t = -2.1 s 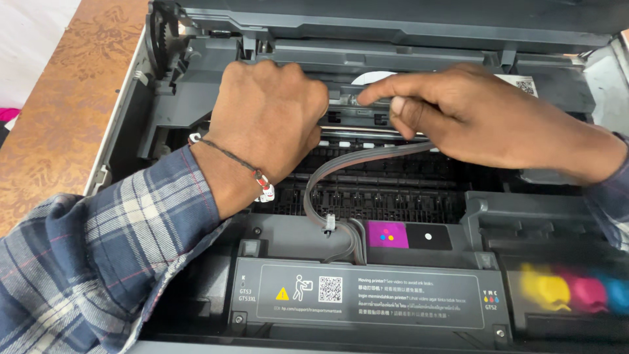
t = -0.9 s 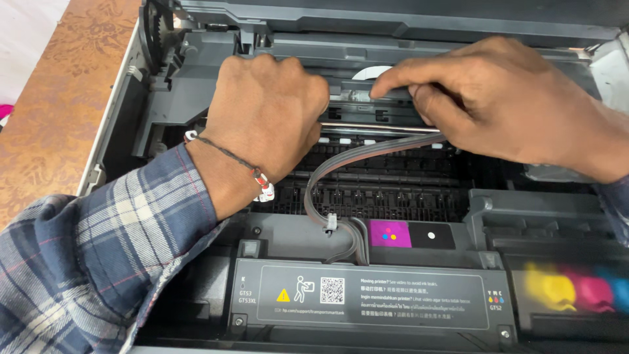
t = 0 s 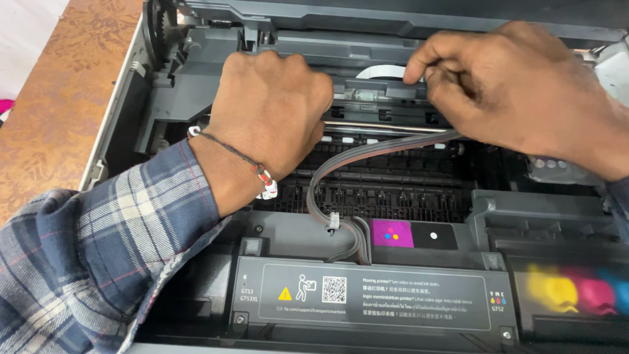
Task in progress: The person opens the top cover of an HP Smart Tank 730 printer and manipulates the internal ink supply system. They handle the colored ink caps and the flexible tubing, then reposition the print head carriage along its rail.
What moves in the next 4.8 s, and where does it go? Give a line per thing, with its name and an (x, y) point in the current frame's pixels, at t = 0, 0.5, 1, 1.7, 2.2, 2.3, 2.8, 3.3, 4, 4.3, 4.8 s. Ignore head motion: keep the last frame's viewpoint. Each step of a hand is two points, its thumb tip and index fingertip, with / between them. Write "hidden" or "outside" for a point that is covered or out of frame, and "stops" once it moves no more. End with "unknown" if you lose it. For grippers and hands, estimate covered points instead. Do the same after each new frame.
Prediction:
grey plastic paper-path cover: (348, 58) (353, 55) (353, 55) (353, 55) (357, 57) (356, 56) (356, 54) (363, 53) (369, 52) (372, 52) (379, 53)
left hand: (302, 110)/(296, 111) (329, 136)/(307, 122) (337, 149)/(313, 137) (358, 119)/(326, 114) (350, 93)/(323, 88) (345, 89)/(316, 83) (326, 62)/(329, 48) (332, 74)/(333, 49) (339, 66)/(343, 44) (345, 77)/(339, 61) (354, 90)/(344, 74)
right hand: (437, 85)/(423, 73) (429, 102)/(411, 109) (413, 109)/(406, 102) (424, 73)/(423, 60) (399, 118)/(392, 79) (400, 114)/(389, 71) (399, 115)/(389, 69) (404, 111)/(379, 75) (379, 108)/(373, 69) (382, 110)/(388, 78) (385, 107)/(393, 72)

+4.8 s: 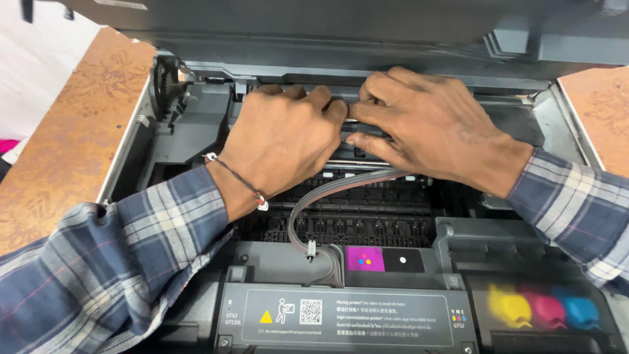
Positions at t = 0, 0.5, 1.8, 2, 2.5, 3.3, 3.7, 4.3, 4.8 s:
grey plastic paper-path cover: (349, 100) (355, 101) (361, 101) (363, 102) (356, 97) (353, 96) stops
left hand: (329, 131)/(320, 118) (331, 126)/(333, 97) (335, 135)/(346, 103) (337, 134)/(344, 104) (338, 134)/(339, 102) (333, 143)/(341, 97) (332, 144)/(340, 97) (317, 138)/(339, 92) (320, 141)/(338, 89)
right hand: (355, 145)/(361, 116) (362, 148)/(363, 119) (370, 146)/(367, 121) (370, 148)/(381, 125) (369, 145)/(373, 116) (364, 143)/(365, 116) (366, 148)/(366, 116) (367, 145)/(374, 118) (364, 140)/(360, 110)

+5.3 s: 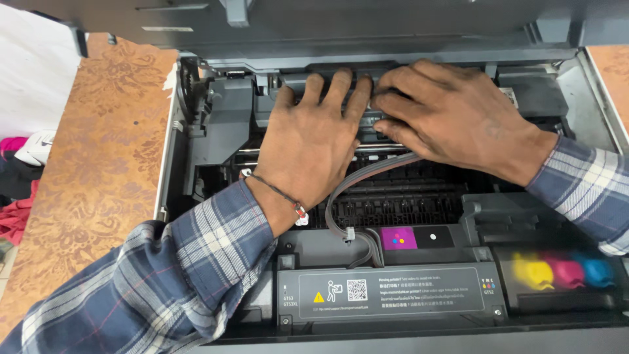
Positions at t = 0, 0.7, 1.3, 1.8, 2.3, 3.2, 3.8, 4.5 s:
left hand: (345, 138)/(356, 77) (353, 145)/(358, 82) (367, 148)/(357, 96) (377, 146)/(364, 96) (365, 145)/(359, 100) stops
right hand: (381, 129)/(383, 102) (385, 130)/(381, 103) (381, 137)/(377, 106) (380, 138)/(374, 110) (381, 139)/(383, 106) (385, 139)/(383, 104) (387, 139)/(382, 109) (387, 142)/(398, 111)

